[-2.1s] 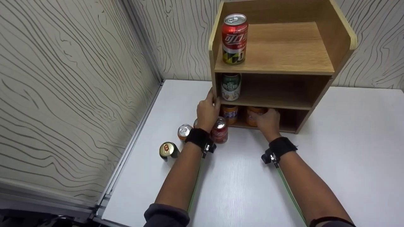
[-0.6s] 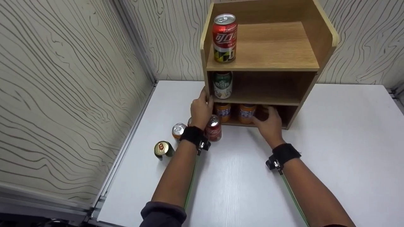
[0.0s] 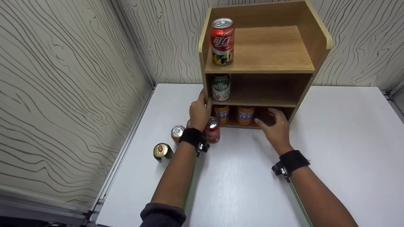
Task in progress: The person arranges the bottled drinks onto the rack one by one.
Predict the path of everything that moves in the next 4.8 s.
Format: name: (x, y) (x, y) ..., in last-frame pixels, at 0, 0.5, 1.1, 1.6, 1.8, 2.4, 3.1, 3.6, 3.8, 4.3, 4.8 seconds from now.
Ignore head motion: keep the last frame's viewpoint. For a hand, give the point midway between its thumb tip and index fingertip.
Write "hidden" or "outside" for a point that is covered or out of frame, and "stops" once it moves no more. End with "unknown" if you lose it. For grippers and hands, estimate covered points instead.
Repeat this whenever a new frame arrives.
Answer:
left hand: (213, 99) (213, 100) (213, 99) (213, 99) (213, 99) (213, 99) (209, 105) (190, 117) (182, 123) (170, 140) (170, 153)
right hand: (267, 120) (281, 114) (305, 103) (308, 107) (302, 114) (294, 116) stops

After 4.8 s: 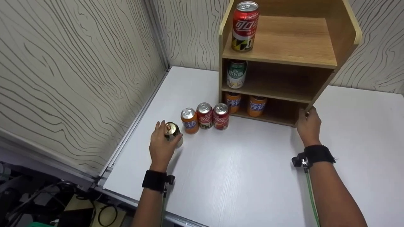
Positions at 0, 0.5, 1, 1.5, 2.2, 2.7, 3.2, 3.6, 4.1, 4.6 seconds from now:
green and cream can with gold top: (174, 134) (173, 132) (173, 133) (177, 133) (203, 131) (218, 117) (225, 111) (231, 104) (244, 93) (258, 85)
left hand: (178, 133) (180, 134) (179, 135) (181, 134) (206, 132) (221, 120) (230, 113) (237, 106) (249, 95) (262, 89)

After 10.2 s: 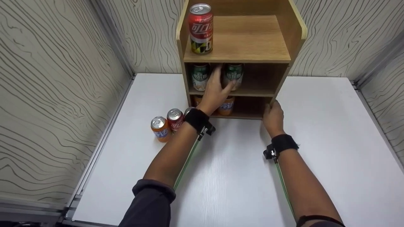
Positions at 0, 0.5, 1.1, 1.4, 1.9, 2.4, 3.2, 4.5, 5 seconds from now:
left hand: (233, 77) (232, 81) (229, 87) (222, 91) (205, 97) (182, 106) (167, 120) (165, 128) (166, 130)

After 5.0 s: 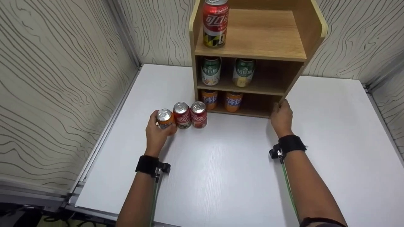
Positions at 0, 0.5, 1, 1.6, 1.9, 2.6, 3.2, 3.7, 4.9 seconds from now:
orange Fanta can: (166, 120) (166, 121) (163, 122) (163, 118) (168, 115) (184, 111) (205, 108) (226, 106) (257, 107)
left hand: (171, 123) (172, 124) (168, 124) (169, 120) (175, 117) (190, 113) (211, 112) (230, 110) (260, 113)

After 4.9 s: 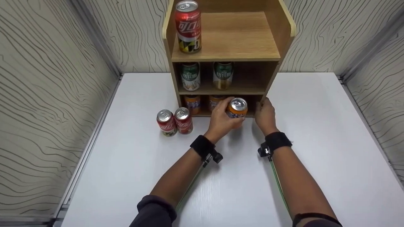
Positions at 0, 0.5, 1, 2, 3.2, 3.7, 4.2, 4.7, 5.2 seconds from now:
orange Fanta can: (237, 110) (241, 108) (243, 106) (246, 104) stops
left hand: (244, 114) (246, 111) (248, 110) (251, 106) (254, 111) (248, 107) stops

